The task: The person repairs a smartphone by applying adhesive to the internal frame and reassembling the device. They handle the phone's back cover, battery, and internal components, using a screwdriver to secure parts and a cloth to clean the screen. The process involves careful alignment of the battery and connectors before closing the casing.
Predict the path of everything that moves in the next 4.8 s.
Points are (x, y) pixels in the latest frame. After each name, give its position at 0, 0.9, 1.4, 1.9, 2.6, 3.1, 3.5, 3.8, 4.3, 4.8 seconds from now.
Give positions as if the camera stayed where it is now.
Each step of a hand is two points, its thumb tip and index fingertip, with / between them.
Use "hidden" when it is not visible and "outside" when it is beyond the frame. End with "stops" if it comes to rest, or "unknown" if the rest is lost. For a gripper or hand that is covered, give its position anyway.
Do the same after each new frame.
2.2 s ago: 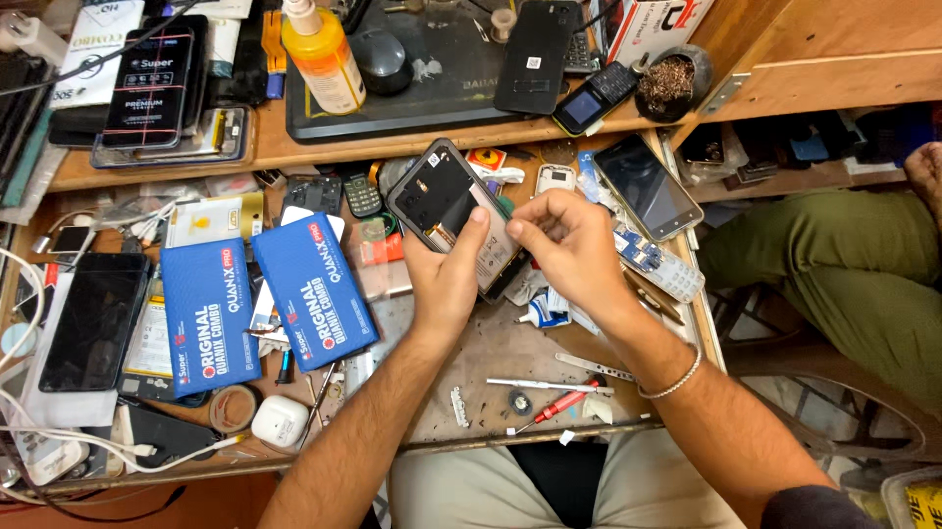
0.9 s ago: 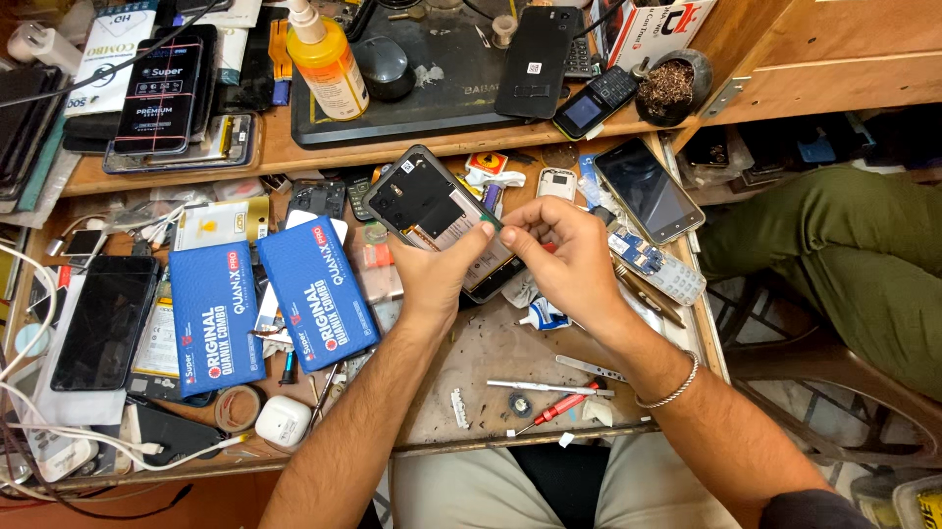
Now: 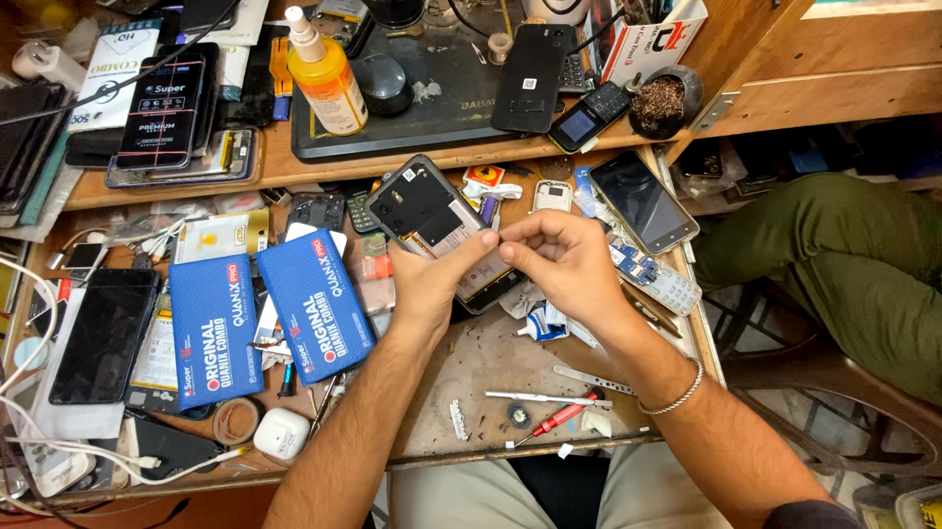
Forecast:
smartphone with exposed battery: (445, 231) (456, 238) (498, 246) (508, 254) (507, 240) (507, 208) (506, 202) (508, 201) (496, 219) (488, 243)
left hand: (489, 237)/(465, 217) (478, 241)/(469, 212) (428, 193)/(484, 186) (497, 252)/(494, 227) (474, 236)/(475, 218) (451, 215)/(450, 183) (446, 210)/(439, 171) (441, 219)/(444, 189) (501, 243)/(490, 210) (466, 234)/(463, 209)
right hand: (505, 247)/(504, 238) (506, 247)/(495, 235) (545, 236)/(546, 219) (527, 243)/(530, 222) (544, 233)/(540, 195) (568, 201)/(574, 150) (571, 194)/(560, 168) (580, 185)/(574, 163) (534, 233)/(543, 178) (536, 241)/(525, 214)

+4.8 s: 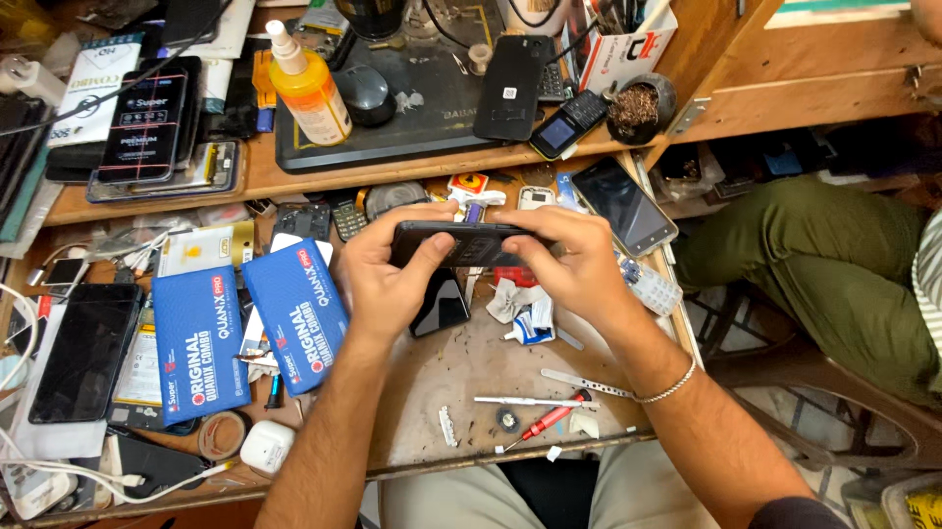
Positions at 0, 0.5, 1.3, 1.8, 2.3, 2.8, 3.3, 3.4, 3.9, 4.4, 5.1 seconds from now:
smartphone with exposed battery: (468, 244) (473, 238) (410, 238) (396, 243) (392, 221) (405, 228) (435, 237) (443, 239) (451, 289) (436, 293) (450, 297)
small red screwdriver: (549, 419) (549, 419) (549, 419) (549, 419) (549, 419) (541, 403) (580, 377) (593, 367) (586, 373) (524, 396) (545, 366)
small round black magnet: (508, 419) (508, 419) (508, 419) (508, 419) (508, 419) (508, 419) (508, 419) (508, 419) (508, 419) (514, 401) (522, 379)
left hand: (447, 236)/(444, 212) (432, 220)/(430, 206) (342, 203)/(366, 156) (336, 198)/(353, 162) (370, 203)/(415, 191) (387, 208)/(427, 184) (409, 215)/(458, 169) (419, 221)/(467, 172) (441, 268)/(487, 248) (429, 279)/(459, 239) (433, 272)/(473, 249)
right hand: (513, 241)/(502, 216) (535, 215)/(534, 181) (474, 270)/(462, 253) (475, 265)/(479, 291) (538, 271)/(536, 264) (556, 413)/(545, 391) (578, 392)/(577, 374) (591, 380)/(589, 360) (560, 385)/(560, 367) (524, 410)/(511, 391) (523, 390)/(535, 369)

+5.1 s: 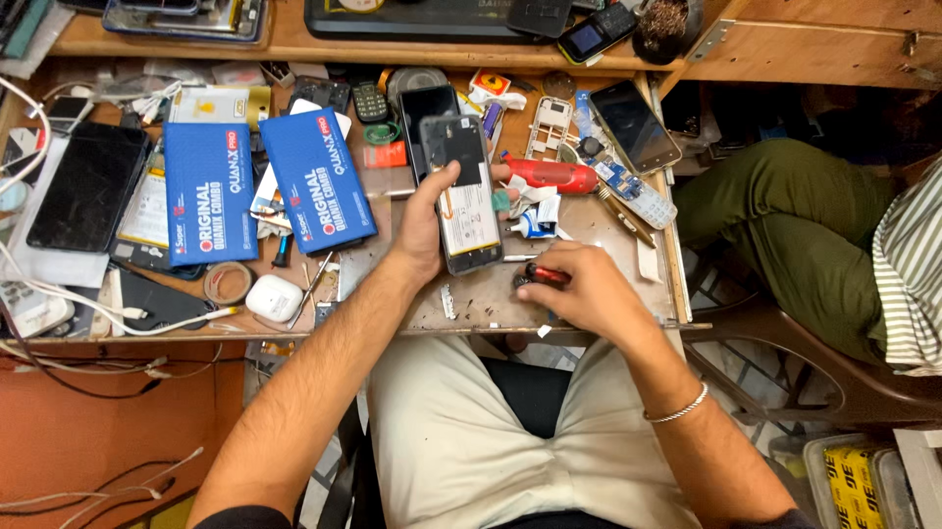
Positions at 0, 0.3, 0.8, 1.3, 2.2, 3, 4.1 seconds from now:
smartphone with exposed battery: (462, 194) (470, 205) (476, 207) (474, 207) (490, 246) (496, 271) (498, 263)
small red screwdriver: (546, 275) (540, 267) (539, 265) (580, 266) (603, 265) (591, 207) (543, 192)
left hand: (451, 162)/(491, 150) (438, 153)/(504, 154) (420, 150)/(510, 163) (425, 150)/(502, 150) (477, 183)/(495, 162) (503, 198)/(522, 192) (499, 184)/(507, 187)
right hand: (522, 294)/(535, 277) (523, 299)/(531, 284) (524, 280)/(535, 270) (563, 283)/(566, 263) (591, 267)/(621, 230) (592, 207)/(615, 176) (550, 207)/(559, 191)

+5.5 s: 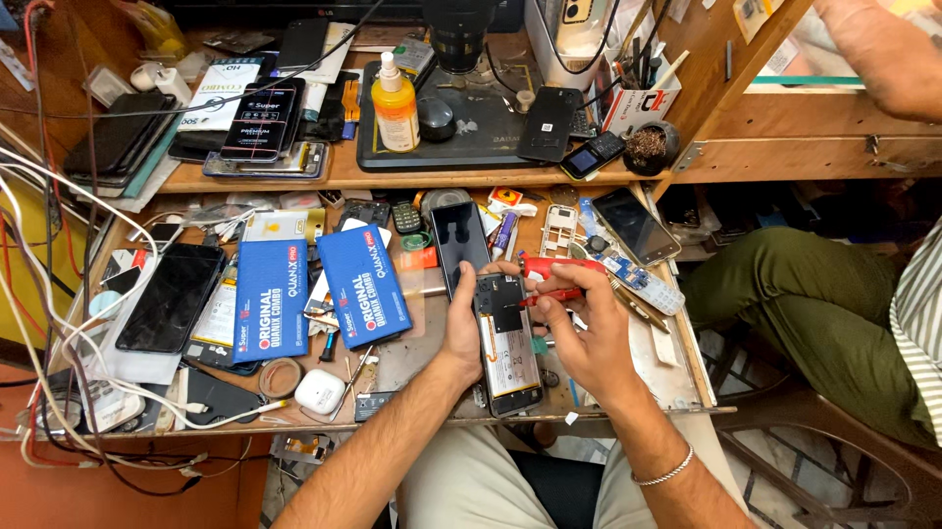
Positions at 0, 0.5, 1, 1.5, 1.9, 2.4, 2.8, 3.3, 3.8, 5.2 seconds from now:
small red screwdriver: (553, 297) (542, 305) (550, 293) (540, 290) (540, 290) (547, 289) (540, 288) (538, 289) (557, 291) (622, 344)
left hand: (460, 262)/(513, 273) (461, 269)/(513, 282) (479, 276)/(498, 278) (478, 278)/(495, 279) (479, 282)/(496, 282) (481, 287)/(495, 285) (481, 283)/(493, 279) (487, 283)/(499, 280) (478, 279)/(491, 278) (492, 279)/(506, 285)
right hand: (542, 303)/(555, 271) (526, 314)/(543, 293) (531, 304)/(541, 285) (522, 306)/(528, 287) (528, 302)/(537, 274) (523, 305)/(536, 281) (534, 294)/(533, 278) (537, 295)/(542, 277) (556, 294)/(566, 271) (618, 336)/(628, 313)

